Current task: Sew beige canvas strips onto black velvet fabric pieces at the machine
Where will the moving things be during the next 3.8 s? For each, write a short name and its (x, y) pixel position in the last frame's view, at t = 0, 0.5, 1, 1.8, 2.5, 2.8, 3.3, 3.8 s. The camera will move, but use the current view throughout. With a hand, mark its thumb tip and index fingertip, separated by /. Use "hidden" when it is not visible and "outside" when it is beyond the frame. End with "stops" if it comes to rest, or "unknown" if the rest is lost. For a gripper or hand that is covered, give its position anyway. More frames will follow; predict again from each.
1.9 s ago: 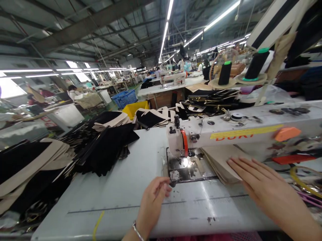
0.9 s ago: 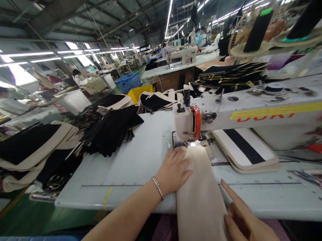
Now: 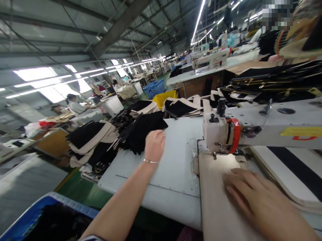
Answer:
beige canvas strip: (224, 201) (223, 202) (234, 209) (242, 217) (244, 220) (242, 214) (241, 214) (235, 190)
black velvet piece with zipper: (143, 129) (146, 129) (198, 218) (202, 208) (201, 211) (199, 201) (200, 197) (198, 177)
left hand: (167, 140)/(168, 135) (151, 139)/(151, 140) (193, 159)/(193, 159) (209, 158)/(210, 159) (214, 179)/(217, 170) outside (225, 224)/(233, 204) (226, 236)/(232, 226)
right hand: (233, 195)/(227, 182) (224, 184)/(218, 169) (225, 180)/(217, 167) (221, 182)/(218, 164) (225, 193)/(220, 174) outside unknown

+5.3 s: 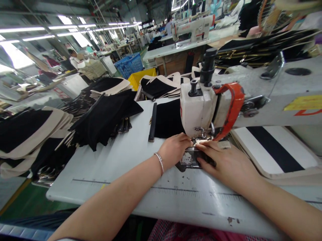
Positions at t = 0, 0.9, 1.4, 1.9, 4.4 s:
beige canvas strip: (206, 137) (202, 132) (83, 88) (115, 88) (115, 88)
black velvet piece with zipper: (170, 120) (177, 119) (45, 101) (104, 83) (104, 83)
beige canvas strip: (274, 150) hidden hidden (270, 149) (200, 186)
left hand: (187, 147)/(194, 146) (161, 124)/(154, 122) (7, 118)/outside (105, 145)/(107, 134) (115, 128)/(107, 118)

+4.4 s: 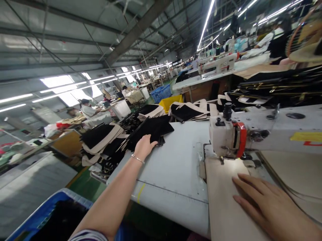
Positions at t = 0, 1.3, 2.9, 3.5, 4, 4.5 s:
beige canvas strip: (231, 204) (253, 220) (260, 233) (251, 218) (256, 224) (249, 204)
black velvet piece with zipper: (150, 131) (215, 225) (211, 216) (207, 201) (208, 207) (205, 184)
left hand: (156, 141)/(152, 133) (207, 174)/(202, 166) (221, 173)/(229, 173) outside outside outside
right hand: (240, 202)/(237, 182) (235, 186)/(228, 173) (232, 188)/(227, 170) outside/(245, 233) unknown

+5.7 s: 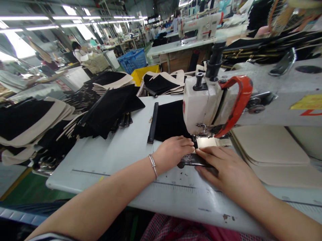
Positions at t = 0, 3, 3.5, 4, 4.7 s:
beige canvas strip: (269, 146) (224, 213) (205, 198) (202, 187) (205, 194)
black velvet piece with zipper: (111, 110) (111, 110) (111, 110) (111, 110) (137, 170)
left hand: (189, 152)/(195, 151) (207, 202)/(214, 177) (198, 168)/(202, 151) (140, 121)/(141, 112) (154, 152)/(154, 151)

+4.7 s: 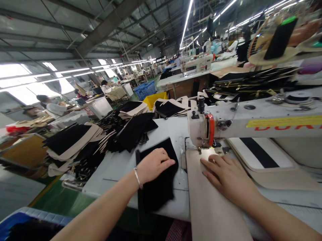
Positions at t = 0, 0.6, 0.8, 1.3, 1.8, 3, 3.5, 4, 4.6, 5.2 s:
beige canvas strip: (214, 197) (223, 205) (225, 203) (228, 204) (227, 204) (226, 205) (224, 200) (218, 183) (213, 160) (210, 147)
black velvet piece with zipper: (157, 175) (182, 204) (185, 200) (191, 199) (190, 198) (188, 198) (186, 192) (184, 174) (182, 151) (180, 136)
left hand: (170, 160)/(169, 161) (194, 160)/(199, 158) (197, 157)/(198, 157) (197, 155)/(199, 155) (200, 165)/(204, 160) (210, 235)/(220, 214) (208, 227)/(219, 210) (211, 218)/(214, 200) (202, 184)/(207, 184) (197, 159)/(202, 160)
right hand: (208, 174)/(203, 162) (210, 172)/(204, 161) (210, 172)/(204, 161) (207, 174)/(204, 159) (208, 173)/(204, 160) outside unknown

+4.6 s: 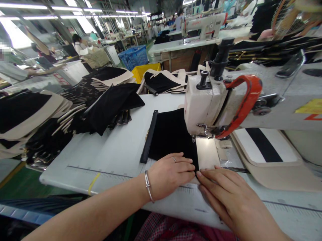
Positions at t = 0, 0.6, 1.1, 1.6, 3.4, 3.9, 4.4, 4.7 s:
beige canvas strip: (207, 151) (205, 134) (203, 128) (202, 129) hidden hidden hidden hidden
black velvet piece with zipper: (170, 137) (170, 119) (170, 113) (169, 114) hidden hidden hidden hidden
beige canvas strip: (264, 145) (264, 145) (264, 145) (264, 145) (263, 151) (244, 228) (203, 204) (199, 197)
left hand: (190, 179)/(196, 178) (187, 148)/(193, 148) (186, 140)/(192, 142) (185, 139)/(192, 141) (134, 153)/(136, 138) (194, 187)/(190, 171) (192, 163)/(198, 156) (193, 160)/(197, 150)
right hand: (207, 190)/(197, 178) (200, 164)/(195, 153) (198, 158)/(195, 146) (197, 157)/(194, 145) (291, 162)/(270, 147) unknown

